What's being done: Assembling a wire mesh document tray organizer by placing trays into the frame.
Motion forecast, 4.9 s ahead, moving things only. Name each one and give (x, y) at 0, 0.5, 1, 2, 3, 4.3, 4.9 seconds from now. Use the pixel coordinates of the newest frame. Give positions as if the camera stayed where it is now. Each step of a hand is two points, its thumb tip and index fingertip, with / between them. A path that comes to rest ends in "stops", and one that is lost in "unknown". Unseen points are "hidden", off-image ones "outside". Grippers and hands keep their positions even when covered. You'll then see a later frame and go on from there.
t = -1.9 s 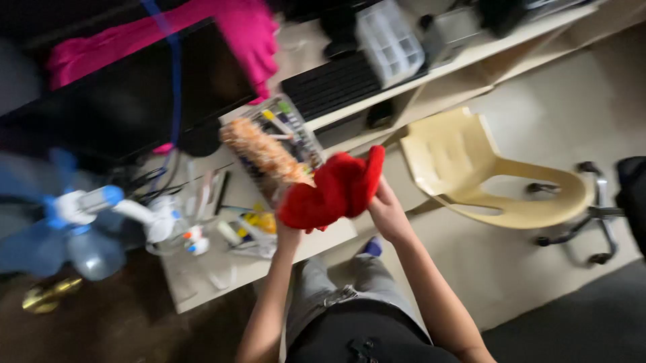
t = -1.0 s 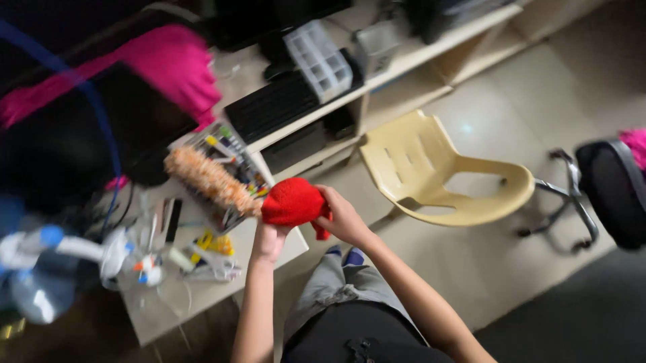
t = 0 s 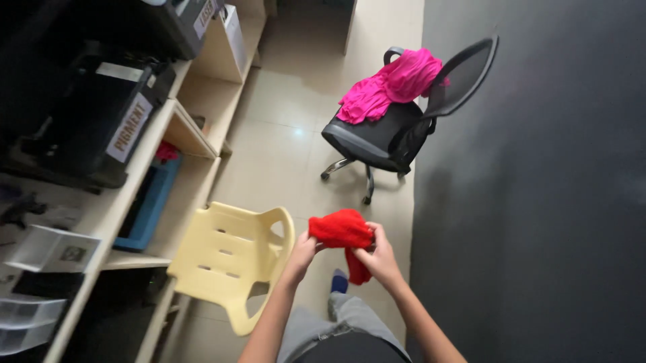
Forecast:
red cloth: (341, 231) (325, 197) (242, 170) outside (36, 33) hidden hidden
left hand: (318, 228)/(328, 224) (313, 215)/(315, 205) (243, 187)/(238, 175) (20, 37)/outside (215, 7)/outside outside outside
right hand: (357, 247)/(365, 224) (341, 206)/(341, 182) (266, 179)/(265, 160) (65, 37)/outside (220, 14)/outside outside outside

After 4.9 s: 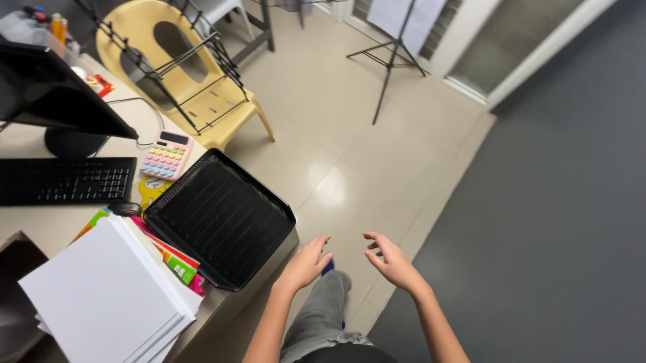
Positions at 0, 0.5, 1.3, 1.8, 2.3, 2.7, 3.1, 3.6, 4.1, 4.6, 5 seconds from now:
black wire organizer frame with ribbon handle: (161, 61) (161, 61) (161, 61) (161, 61) (161, 61) (185, 46) (184, 44) (190, 67) (192, 61) (175, 37) (171, 29)
left hand: (330, 256)/(327, 237) (329, 178)/(322, 166) (279, 87)/(272, 86) (184, 67)/(186, 68) (128, 54)/(128, 56) (136, 54)/(136, 51) (155, 70)/(148, 65) (161, 94)/(150, 86) (165, 88)/(154, 82) (144, 65)/(134, 59) (134, 54)/(126, 49)
right hand: (365, 253)/(364, 235) (345, 175)/(338, 165) (299, 59)/(288, 55) (242, 5)/(233, 5) outside (210, 5)/(207, 1) (224, 1)/outside (233, 33)/(221, 18) (231, 29)/(220, 17) (214, 9)/outside (209, 7)/outside

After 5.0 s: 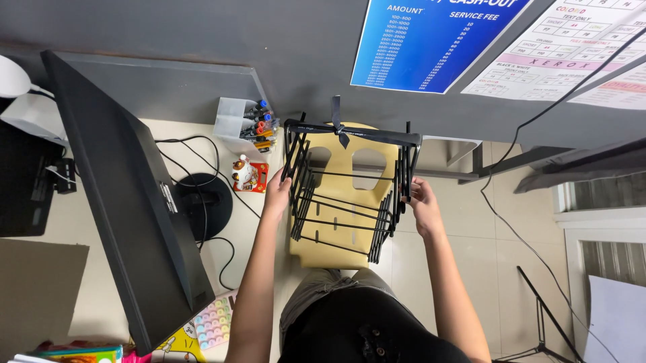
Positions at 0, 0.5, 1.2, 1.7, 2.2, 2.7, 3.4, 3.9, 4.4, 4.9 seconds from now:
black wire organizer frame with ribbon handle: (350, 166) (356, 162) (346, 233) (326, 316) outside outside outside outside outside outside
left hand: (290, 178)/(290, 164) (292, 182)/(293, 166) (257, 286)/(274, 278) outside outside outside outside outside outside outside
right hand: (405, 197)/(409, 179) (415, 192)/(420, 178) (425, 264)/(421, 245) (408, 340)/(394, 324) outside outside outside outside outside outside

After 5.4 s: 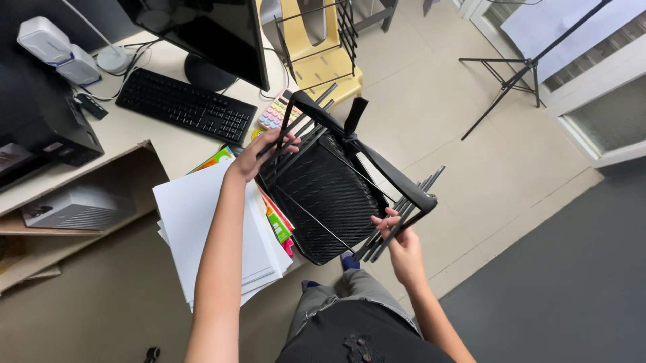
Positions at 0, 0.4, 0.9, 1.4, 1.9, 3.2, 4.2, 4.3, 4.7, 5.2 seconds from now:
black wire organizer frame with ribbon handle: (345, 176) (334, 171) (323, 173) (308, 181) (308, 181) (308, 181) (282, 169) (283, 164) (297, 160) (178, 204)
left hand: (275, 130)/(290, 138) (265, 114)/(279, 120) (242, 159)/(246, 153) (251, 225)/(261, 219) (242, 271)/(251, 264) (229, 280)/(239, 267) (319, 253)/(315, 240) (324, 245)/(318, 234) (343, 257)/(337, 245) (209, 296)/(202, 297)
right hand: (383, 228)/(381, 226) (363, 228)/(360, 218) (342, 243)/(336, 226) (347, 271)/(337, 230) (318, 337)/(287, 303) (283, 293)/(269, 282) (338, 223)/(328, 214) (338, 212)/(330, 205) (361, 219)/(357, 220) (239, 266)/(227, 267)

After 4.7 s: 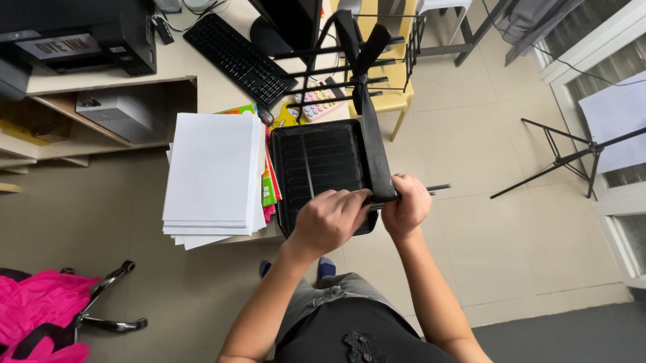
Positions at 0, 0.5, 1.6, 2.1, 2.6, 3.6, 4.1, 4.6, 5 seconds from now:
black wire organizer frame with ribbon handle: (348, 126) (230, 123) (197, 112) (192, 123) stops
black wire mesh tray: (321, 174) (321, 174) (321, 174) (321, 174) (321, 174) (336, 170) (340, 173) stops
left hand: (366, 205)/(365, 190) (235, 191)/(230, 186) (153, 194)/(122, 179) (204, 246)/(200, 244) (303, 236)/(297, 216) (294, 215)/(288, 211) (300, 215)/(289, 213) (305, 213)/(303, 218) (311, 216)/(298, 214)
right hand: (394, 184)/(391, 179) (268, 182)/(259, 172) (182, 189)/(174, 164) (224, 211)/(221, 186) (360, 210)/(365, 199) (388, 198)/(395, 191) (388, 190)/(396, 191) stops

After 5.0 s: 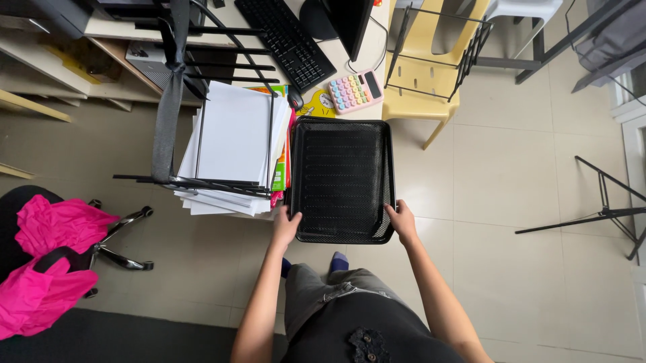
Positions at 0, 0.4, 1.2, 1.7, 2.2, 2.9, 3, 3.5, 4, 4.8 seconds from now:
black wire mesh tray: (341, 180) (344, 187) (282, 255) (217, 273) (153, 276) (88, 198) (87, 177) (81, 98) (75, 13) outside
left hand: (300, 213)/(289, 208) (306, 218)/(298, 219) (223, 277)/(221, 270) (158, 289)/(156, 285) (113, 301)/(114, 301) (57, 236)/(68, 237) (52, 215)/(64, 217) (45, 135)/(52, 142) (22, 27)/(26, 35) outside
right hand: (385, 204)/(391, 207) (395, 201)/(401, 196) (321, 293)/(329, 278) (267, 308)/(273, 298) (208, 286)/(215, 275) (144, 196)/(157, 190) (145, 175)/(158, 169) (141, 120)/(148, 109) (135, 66)/(149, 55) outside

